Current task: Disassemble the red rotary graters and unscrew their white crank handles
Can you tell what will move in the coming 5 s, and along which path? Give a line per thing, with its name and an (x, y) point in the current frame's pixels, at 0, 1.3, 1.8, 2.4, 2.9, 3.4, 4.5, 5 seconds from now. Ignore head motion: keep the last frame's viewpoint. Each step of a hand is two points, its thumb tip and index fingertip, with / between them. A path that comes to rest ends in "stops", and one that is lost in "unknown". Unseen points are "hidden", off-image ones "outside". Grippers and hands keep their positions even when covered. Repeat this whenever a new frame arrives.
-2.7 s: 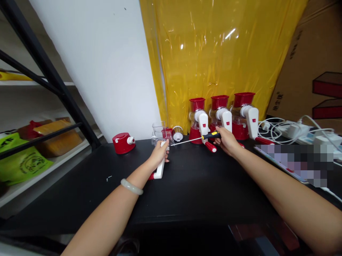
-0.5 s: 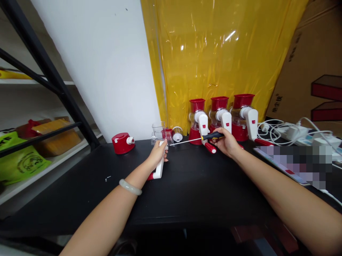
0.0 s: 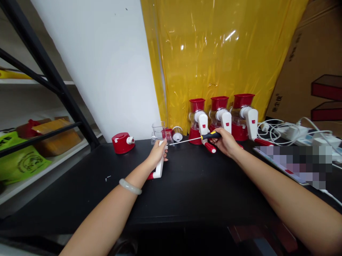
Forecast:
black and yellow screwdriver: (201, 137) (202, 138) (203, 138) (201, 138) (205, 136) (207, 142) (186, 162) (184, 157)
left hand: (149, 141)/(147, 146) (149, 142)/(148, 147) (149, 141)/(148, 147) (151, 142)/(150, 147) (153, 144)/(151, 148) (155, 146)/(150, 146) (158, 150)/(154, 153) (154, 140)/(156, 147)
right hand: (196, 132)/(198, 135) (197, 132)/(200, 135) (197, 129)/(199, 135) (198, 134)/(199, 134) (205, 130)/(205, 132) (195, 139)/(196, 138) (172, 171)/(173, 165) (169, 171)/(174, 164)

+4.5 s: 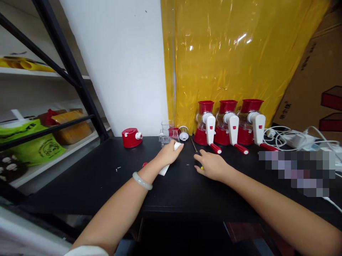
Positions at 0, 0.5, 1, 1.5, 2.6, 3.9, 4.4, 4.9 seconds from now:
white crank handle with red grip: (166, 161) (170, 161) (172, 162) (174, 154) (173, 153) (171, 150) (173, 151) (163, 154)
left hand: (165, 147)/(160, 149) (162, 138)/(163, 144) (161, 135)/(162, 141) (160, 138)/(161, 135) (169, 150)/(169, 142) (167, 149)/(164, 140) (167, 154)/(167, 143) (160, 152)/(157, 142)
right hand: (177, 168)/(178, 163) (174, 168)/(178, 161) (175, 162)/(174, 162) (163, 143)/(162, 152) (166, 149)/(170, 156) (172, 143)/(173, 151) (173, 143)/(173, 149) (172, 144)/(173, 147)

